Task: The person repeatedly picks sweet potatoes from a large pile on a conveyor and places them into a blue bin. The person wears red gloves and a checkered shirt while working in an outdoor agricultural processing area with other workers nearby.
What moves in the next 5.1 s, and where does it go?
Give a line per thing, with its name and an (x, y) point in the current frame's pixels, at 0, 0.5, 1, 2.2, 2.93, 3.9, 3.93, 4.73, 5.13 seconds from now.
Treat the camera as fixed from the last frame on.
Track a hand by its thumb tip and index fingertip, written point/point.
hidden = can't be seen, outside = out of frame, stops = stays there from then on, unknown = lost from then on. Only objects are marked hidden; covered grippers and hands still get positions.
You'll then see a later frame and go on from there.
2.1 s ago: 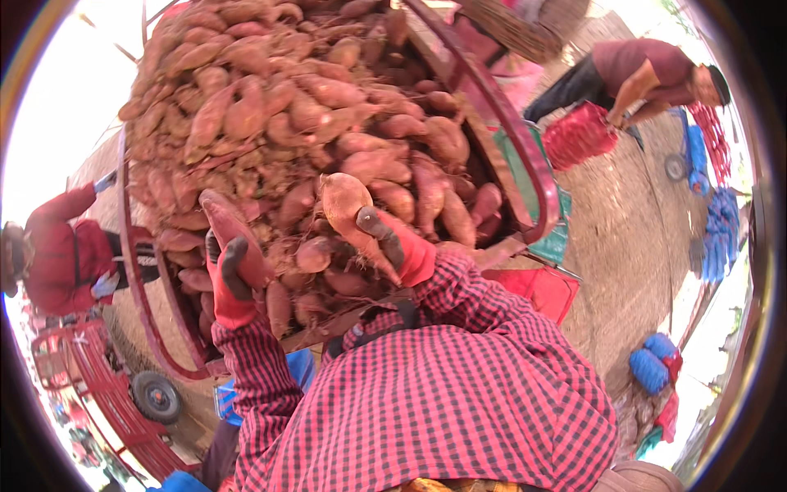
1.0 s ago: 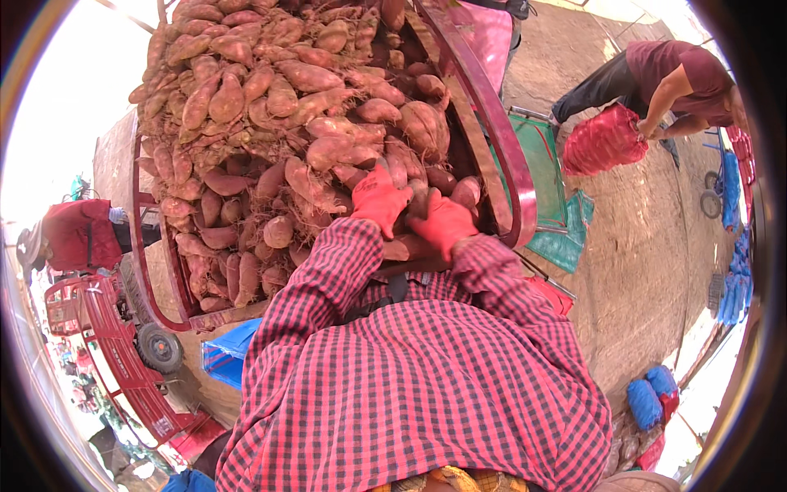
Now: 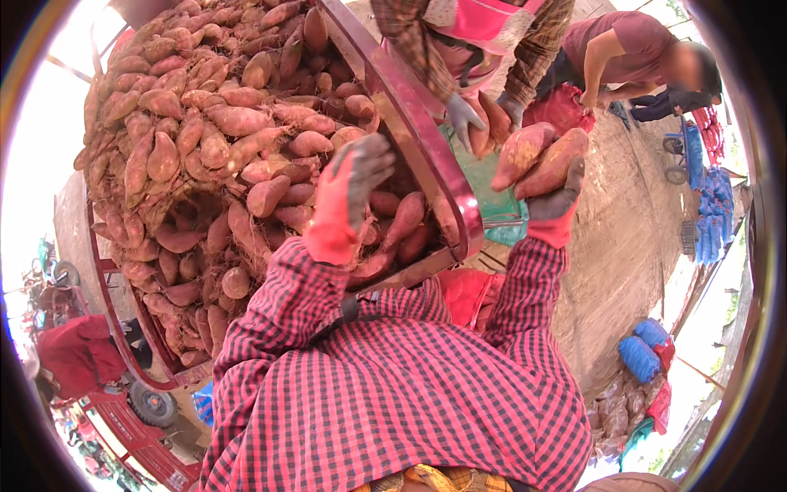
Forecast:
tapered sweet potato: (301, 222) (301, 222) (313, 214) (517, 151) hidden hidden hidden hidden hidden
large round sweet potato: (355, 154) (355, 154) (364, 154) (530, 146) hidden hidden hidden hidden hidden
sweet potato with long roots: hidden hidden hidden hidden hidden (222, 145) (222, 142) (291, 209) (509, 122)
large pale sweet potato: hidden hidden hidden hidden hidden (226, 108) (225, 110) (311, 141) (528, 116)
left hand: (356, 150)/(374, 140) (360, 265)/(340, 229) (292, 183)/(306, 190) (495, 109)/(504, 125) (271, 226)/(257, 208) (224, 143)/(227, 137) (228, 142)/(231, 136) (299, 225)/(287, 178) (519, 122)/(498, 113)
right hand: (576, 164)/(554, 143) (411, 216)/(405, 206) (383, 202)/(392, 177) (538, 142)/(527, 127) (311, 187)/(313, 164) (233, 126)/(232, 92) (229, 129)/(221, 92) (319, 202)/(333, 152) (536, 144)/(516, 127)

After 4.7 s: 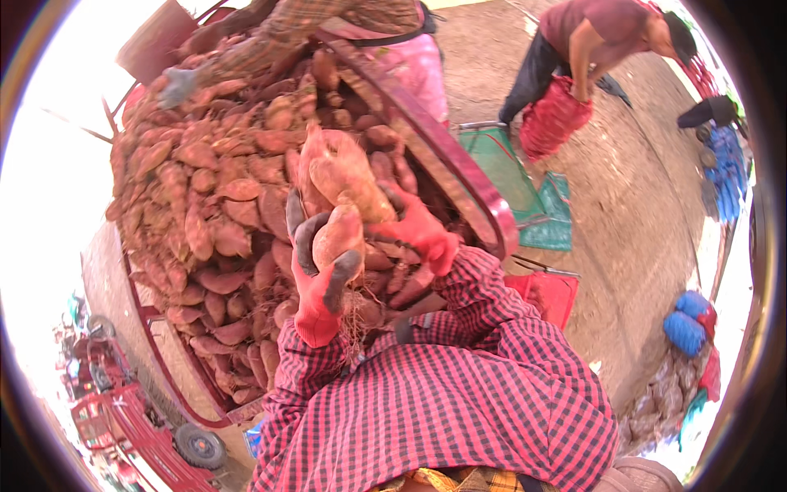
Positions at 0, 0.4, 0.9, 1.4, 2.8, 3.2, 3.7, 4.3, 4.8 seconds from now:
sweet potato with long roots: (338, 240) (520, 128) hidden hidden hidden hidden hidden hidden hidden
large pale sweet potato: (344, 176) (535, 118) hidden hidden hidden hidden hidden hidden hidden
pointed sweet potato: hidden hidden hidden (213, 277) (333, 229) (497, 161) hidden hidden hidden
thick sweet potato: hidden hidden hidden (262, 212) (418, 216) (526, 165) hidden hidden hidden
plump sweet potato: hidden hidden hidden hidden hidden hidden (243, 256) (221, 253) (264, 307)
left hand: (349, 253)/(330, 212) (528, 126)/(508, 122) (322, 292)/(319, 280) (223, 269)/(209, 290) (345, 261)/(336, 218) (495, 199)/(490, 176) (248, 266)/(231, 256) (234, 259)/(216, 243) (250, 281)/(265, 265)
right hand: (361, 231)/(365, 184) (547, 143)/(526, 131) (439, 221)/(431, 198) (257, 244)/(272, 204) (410, 276)/(419, 193) (526, 175)/(555, 170) (558, 217)/(558, 210) (343, 269)/(360, 246) (368, 224)/(394, 214)

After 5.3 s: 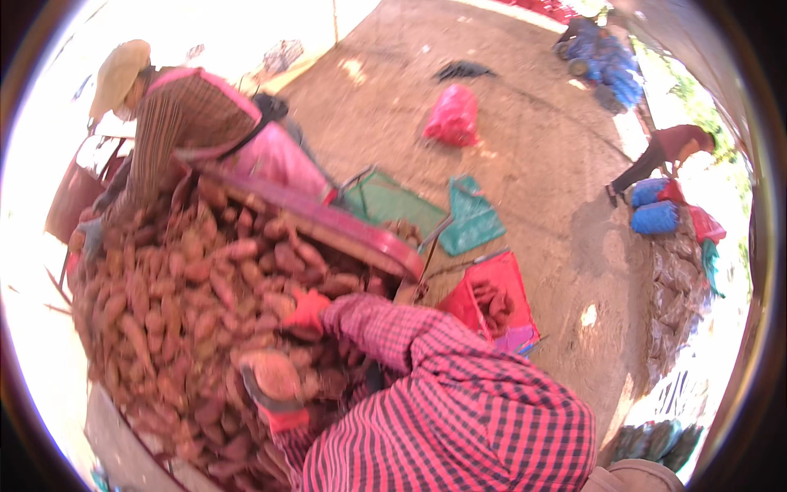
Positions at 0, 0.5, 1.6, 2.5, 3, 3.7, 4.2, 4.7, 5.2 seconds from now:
plump sweet potato: (273, 375) (322, 253) hidden hidden hidden hidden hidden hidden hidden
long sweet potato: (283, 305) (417, 216) hidden hidden hidden hidden hidden hidden hidden
pointed orange sweet potato: hidden hidden (284, 375) (295, 330) hidden hidden hidden hidden hidden
elongated sweet potatoes: hidden hidden (253, 338) (373, 265) (391, 208) hidden hidden hidden hidden
long red sweet potato: hidden hidden hidden hidden (356, 329) (347, 341) (279, 250) (349, 159) hidden
oval red sweet potato: hidden hidden hidden hidden (372, 290) (382, 298) (373, 244) (367, 230) (377, 183)
left hand: (238, 363)/(249, 350) (293, 222)/(318, 218) (307, 382)/(296, 389) (294, 351)/(268, 321) (258, 323)/(262, 316) (379, 321)/(361, 315) (276, 253)/(260, 236) (317, 164)/(310, 148) (362, 249)/(363, 230)
right hand: (285, 327)/(292, 291) (426, 225)/(402, 204) (264, 356)/(258, 337) (410, 275)/(382, 253) (428, 191)/(423, 181) (389, 287)/(377, 276) (406, 260)/(399, 228) (399, 249)/(388, 214) (410, 187)/(391, 206)

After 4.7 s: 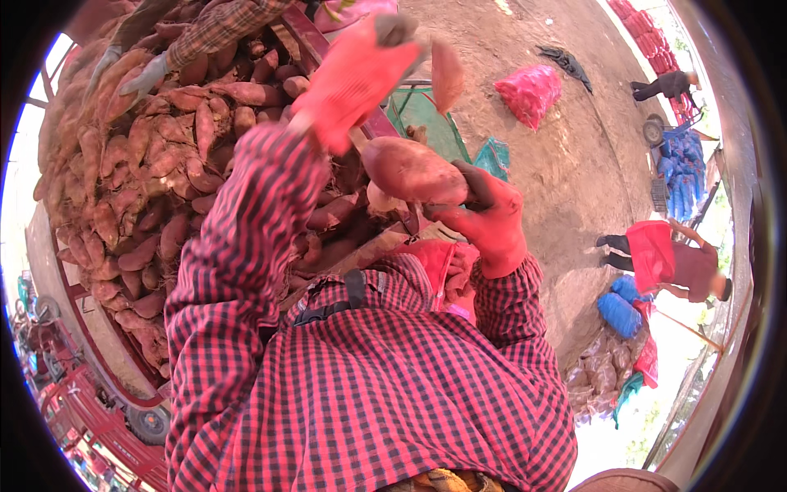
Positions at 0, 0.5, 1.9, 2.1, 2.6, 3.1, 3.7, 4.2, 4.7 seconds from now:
oval red sweet potato: (413, 171) (451, 118) hidden hidden hidden hidden hidden hidden hidden
slender orange sweet potato: hidden hidden (260, 186) (244, 178) (297, 250) (190, 313) (213, 454) hidden hidden
knobbly pink sweet potato: hidden hidden (393, 212) (394, 232) (337, 201) (235, 307) (226, 438) hidden hidden
left hand: (403, 53)/(405, 30) (384, 174)/(399, 155) (248, 196)/(234, 174) (221, 189)/(236, 185) (285, 244)/(306, 249) (188, 348)/(190, 292) (201, 464)/(207, 433) (184, 402)/(177, 392) (296, 267)/(287, 249)
right hand: (431, 213)/(445, 166) (480, 147)/(444, 149) (423, 222)/(387, 206) (407, 245)/(371, 220) (338, 214)/(322, 200) (239, 319)/(213, 289) (245, 421)/(239, 421) (344, 200)/(337, 174) (334, 267)/(323, 247)

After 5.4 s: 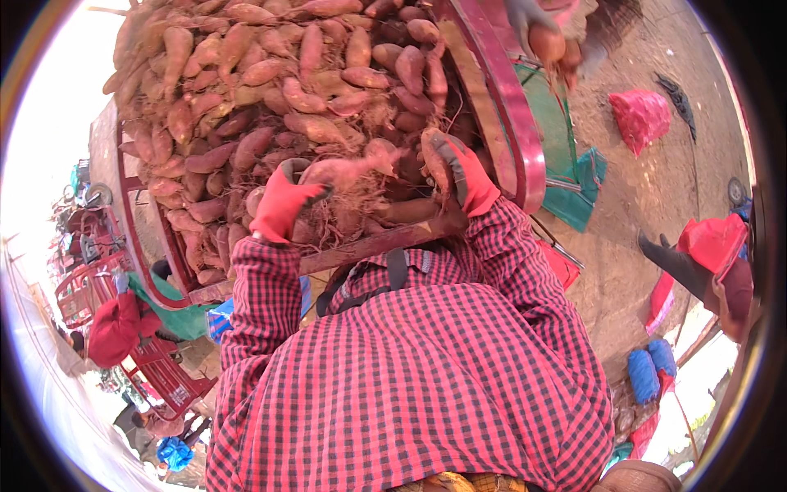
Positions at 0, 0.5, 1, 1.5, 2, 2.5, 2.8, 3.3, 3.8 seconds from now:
curved sweet potato with stem: (334, 173) (285, 188) (250, 210) (236, 293) (243, 330) hidden hidden hidden hidden
small sweet potato: (435, 157) (341, 186) (316, 225) (272, 301) (253, 339) hidden hidden hidden hidden
small round sweet potato: hidden hidden hidden hidden hidden (379, 152) (379, 152) (361, 138) (356, 131)
left hand: (323, 178)/(317, 168) (273, 193)/(299, 174) (255, 216)/(262, 204) (245, 306)/(253, 286) (223, 325)/(224, 325) (333, 220)/(337, 201) (368, 213)/(362, 198) (316, 232)/(294, 208) (240, 219)/(259, 186)
right hand: (433, 146)/(424, 140) (351, 217)/(350, 158) (331, 245)/(341, 234) (208, 285)/(198, 275) (310, 137)/(311, 127) (414, 199)/(428, 182) (398, 156)/(413, 129) (352, 158)/(362, 122) (340, 125)/(347, 123)

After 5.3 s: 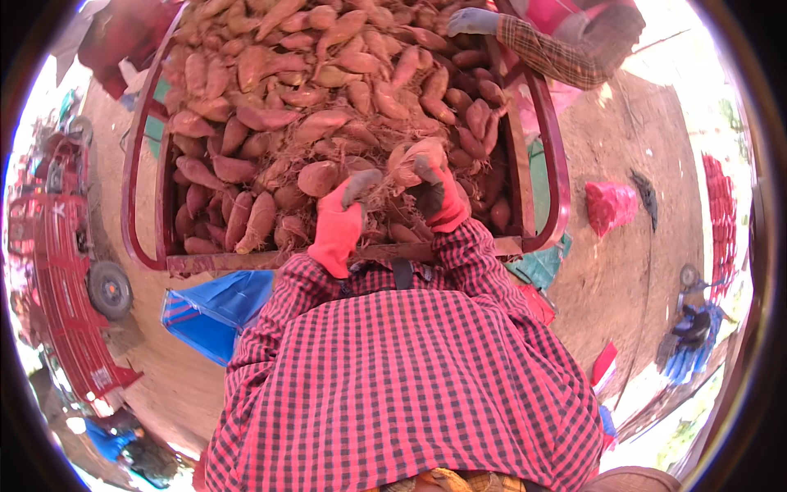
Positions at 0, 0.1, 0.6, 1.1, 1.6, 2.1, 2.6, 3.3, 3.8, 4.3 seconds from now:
small round sweet potato: (416, 162) (411, 153) (147, 271) hidden hidden hidden hidden hidden hidden hidden
round pink sweet potato: (320, 178) (320, 178) (320, 178) (320, 178) (296, 167) (280, 185) (597, 207) hidden hidden hidden
tapered sweet potato with roots: hidden (323, 123) (323, 123) (323, 123) (318, 123) (369, 115) (609, 242) hidden hidden hidden
small reddish sweet potato: hidden hidden hidden hidden hidden hidden (493, 117) (479, 112) (468, 134) (462, 141)
left hand: (355, 203)/(371, 172) (349, 210)/(369, 185) (324, 253)/(326, 232) (380, 252)/(384, 219) (310, 173)/(296, 149) (251, 169)/(287, 158) (397, 187)/(406, 184) (349, 210)/(353, 207) (440, 121)/(438, 104) (438, 106)/(433, 103)
right hand: (419, 163)/(411, 158) (421, 147)/(411, 141) (168, 274)/(160, 242) (343, 254)/(331, 238) (321, 125)/(323, 105) (368, 139)/(372, 126) (613, 254)/(609, 225) (455, 123)/(491, 105) (452, 162)/(466, 127) (445, 164)/(461, 146)

